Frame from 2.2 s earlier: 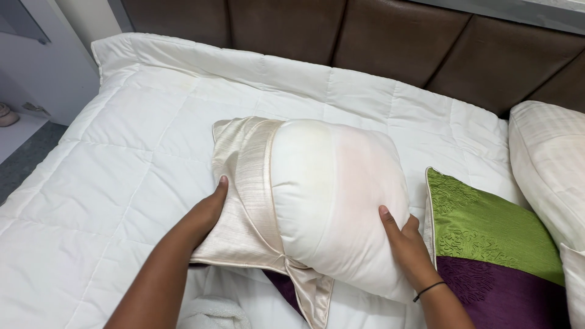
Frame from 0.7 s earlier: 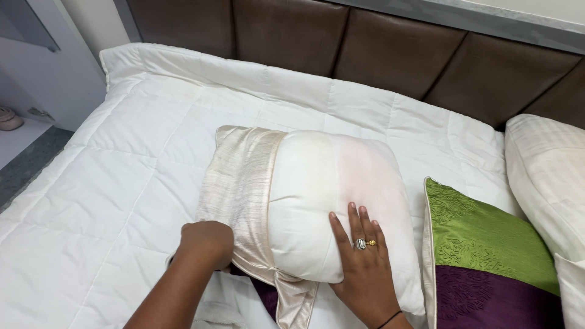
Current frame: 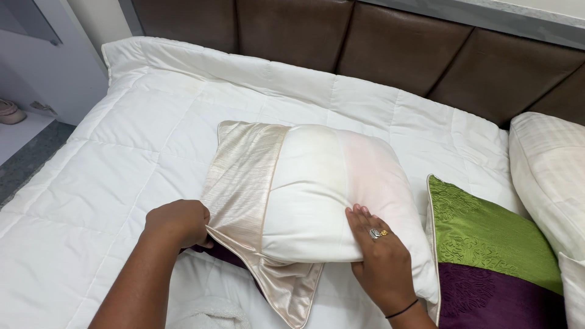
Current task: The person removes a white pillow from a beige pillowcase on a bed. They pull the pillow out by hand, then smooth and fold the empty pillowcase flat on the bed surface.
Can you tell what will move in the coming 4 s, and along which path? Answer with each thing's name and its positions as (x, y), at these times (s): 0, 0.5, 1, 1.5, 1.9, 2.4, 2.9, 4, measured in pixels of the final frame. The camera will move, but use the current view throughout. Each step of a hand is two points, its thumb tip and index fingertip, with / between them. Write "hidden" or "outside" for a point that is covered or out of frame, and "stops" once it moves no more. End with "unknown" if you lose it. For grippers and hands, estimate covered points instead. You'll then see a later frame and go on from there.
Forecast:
white pillow insert with pink stripe: (331, 197) (322, 203) (330, 200) (328, 199) (326, 200) (322, 206) (325, 211) (317, 233)
beige satin pillowcase: (243, 203) (239, 204) (234, 200) (231, 200) (227, 195) (227, 172) (221, 184) (221, 172)
left hand: (204, 246)/(198, 239) (235, 280)/(232, 191) (256, 276)/(257, 185) (246, 269)/(245, 189) (242, 252)/(239, 192) (252, 197)/(248, 191) (267, 196)/(244, 194) (262, 206)/(264, 165)
right hand: (367, 251)/(350, 208) (302, 296)/(326, 218) (326, 257)/(304, 226) (336, 253)/(310, 229) (328, 260)/(310, 228) (369, 220)/(393, 191) (378, 221)/(421, 204) (384, 215)/(408, 216)

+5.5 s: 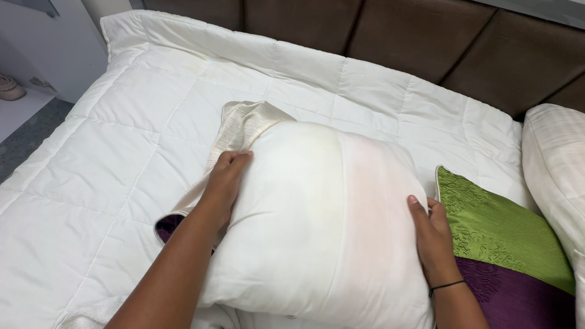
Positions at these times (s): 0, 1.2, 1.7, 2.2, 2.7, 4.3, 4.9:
white pillow insert with pink stripe: (322, 227) (322, 236) (323, 240) (324, 241) (344, 229) hidden hidden
beige satin pillowcase: (232, 139) (256, 116) (223, 161) stops
left hand: (253, 160)/(252, 154) (249, 155)/(238, 145) (265, 161)/(237, 174) (272, 168)/(241, 175) (289, 153)/(245, 152) unknown
right hand: (412, 199)/(416, 201) (412, 199)/(410, 205) (391, 207)/(412, 209) (391, 209)/(401, 203) (436, 201)/(445, 198) unknown

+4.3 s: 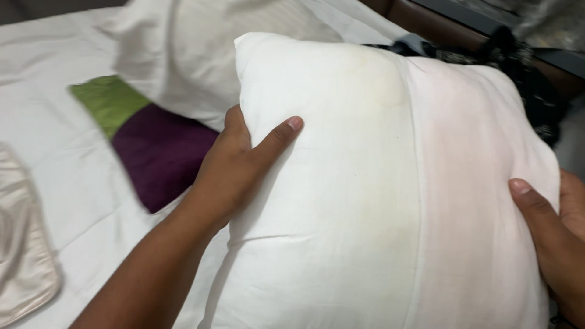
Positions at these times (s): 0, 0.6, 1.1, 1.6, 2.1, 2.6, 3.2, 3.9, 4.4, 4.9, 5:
white pillow insert with pink stripe: (388, 201) (467, 234) (447, 251) (442, 245) (367, 243) hidden hidden hidden hidden hidden hidden
beige satin pillowcase: (20, 242) (20, 242) (20, 242) (20, 242) (20, 242) (20, 242) outside outside outside (41, 262) outside
left hand: (296, 121)/(252, 115) (438, 204)/(374, 137) (448, 234)/(442, 186) (449, 263)/(447, 215) (302, 229)/(293, 181) outside (4, 304)/outside (38, 305)/outside (41, 306)/(45, 277) outside outside
right hand: (524, 191)/(540, 188) (561, 244)/(559, 242) (486, 243)/(515, 235) (446, 241)/(464, 215) (298, 220)/(307, 173) outside outside (69, 278)/(65, 232) (111, 237)/(90, 223) (130, 219)/(117, 205) (127, 216)/(114, 203)

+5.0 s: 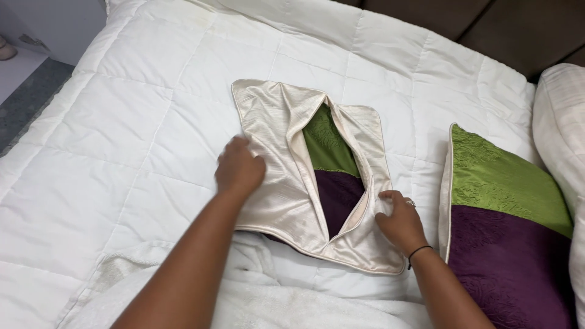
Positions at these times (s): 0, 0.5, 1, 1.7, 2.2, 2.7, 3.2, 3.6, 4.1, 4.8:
beige satin pillowcase: (315, 177) (313, 185) (313, 189) (323, 188) (320, 184) (317, 181) (318, 182) (318, 182) (322, 183) (315, 182)
left hand: (260, 162)/(243, 147) (267, 158)/(268, 156) (260, 145)/(268, 161) (270, 145)/(272, 151) (258, 149)/(240, 149) (238, 146)/(236, 145) (231, 164)/(236, 138) (232, 168)/(236, 141) (251, 166)/(249, 135) (298, 257)/(335, 202)
right hand: (380, 216)/(383, 195) (388, 217)/(383, 201) (379, 162)/(378, 151) (394, 145)/(397, 138) (391, 155)/(404, 144) (342, 184)/(339, 164) (312, 192)/(326, 176) (315, 204)/(342, 186) (327, 205)/(344, 190) (336, 226)/(349, 209)

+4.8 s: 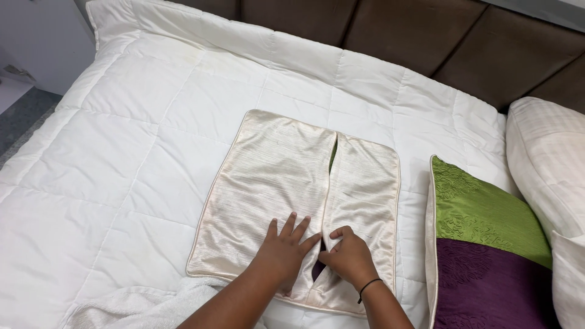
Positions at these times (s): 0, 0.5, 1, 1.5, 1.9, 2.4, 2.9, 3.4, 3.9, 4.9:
left hand: (284, 292)/(320, 233) (293, 307)/(317, 275) (305, 308)/(321, 270) (309, 305)/(316, 281) (308, 307)/(307, 286) (321, 265)/(312, 252) (302, 280)/(327, 249) (210, 251)/(191, 219) (199, 257)/(195, 250) (238, 270)/(244, 225)
right hand: (323, 258)/(335, 238) (325, 254)/(334, 238) (323, 202)/(341, 187) (327, 180)/(345, 166) (316, 188)/(332, 170) (343, 212)/(360, 195) (351, 244)/(374, 217) (382, 285)/(383, 236) (393, 299)/(379, 271) (314, 283)/(329, 236)

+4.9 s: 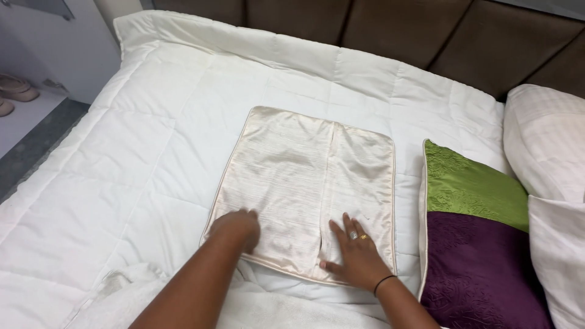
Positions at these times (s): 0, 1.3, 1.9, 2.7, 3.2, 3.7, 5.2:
left hand: (250, 251)/(255, 212) (289, 209)/(284, 182) (304, 218)/(296, 187) (288, 198)/(277, 167) (312, 214)/(310, 185) (328, 227)/(323, 192) (332, 260)/(332, 202)
right hand: (320, 263)/(334, 221) (304, 258)/(319, 219) (303, 260)/(319, 220) (298, 269)/(321, 219) (304, 255)/(323, 216) (333, 227)/(350, 199) (338, 236)/(344, 206)

